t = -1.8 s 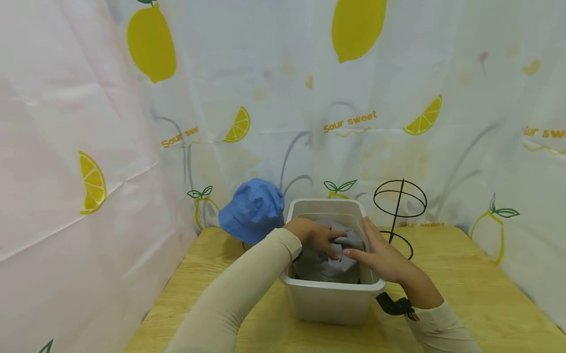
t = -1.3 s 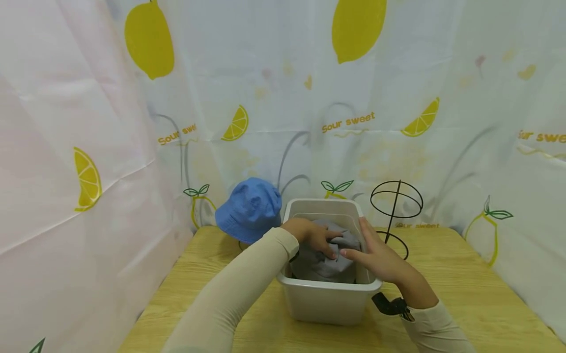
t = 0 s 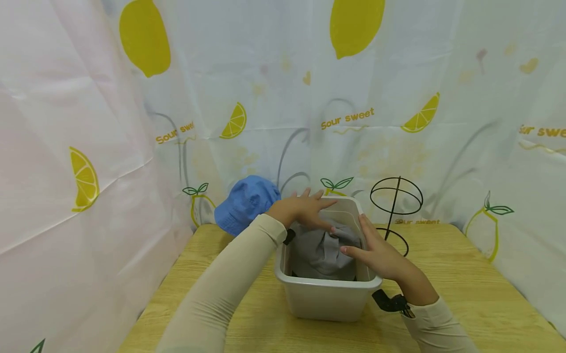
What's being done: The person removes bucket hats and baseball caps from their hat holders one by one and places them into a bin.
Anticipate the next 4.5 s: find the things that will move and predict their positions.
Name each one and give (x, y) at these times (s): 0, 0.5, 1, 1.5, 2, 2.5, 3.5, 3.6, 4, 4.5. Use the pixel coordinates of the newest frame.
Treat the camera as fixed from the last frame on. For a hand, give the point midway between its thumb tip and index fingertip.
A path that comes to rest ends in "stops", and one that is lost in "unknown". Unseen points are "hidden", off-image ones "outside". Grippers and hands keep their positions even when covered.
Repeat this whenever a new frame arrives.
blue bucket hat: (247, 205) (247, 205) (247, 205) (257, 211) (258, 209) (258, 208) (259, 199) (260, 196) (259, 186) (258, 177)
left hand: (333, 215) (310, 192) (278, 179) (263, 181) (249, 181) (246, 177) (247, 163) (247, 160) (244, 149) (240, 136)

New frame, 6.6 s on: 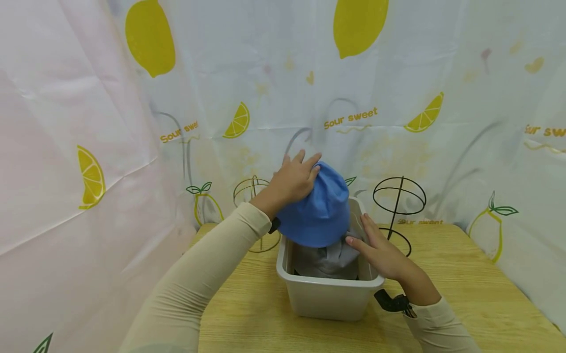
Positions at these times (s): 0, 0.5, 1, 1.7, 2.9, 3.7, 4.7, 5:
blue bucket hat: (316, 206) (325, 220) (327, 225) (331, 231) hidden (327, 241) stops
left hand: (316, 160) (330, 175) unknown

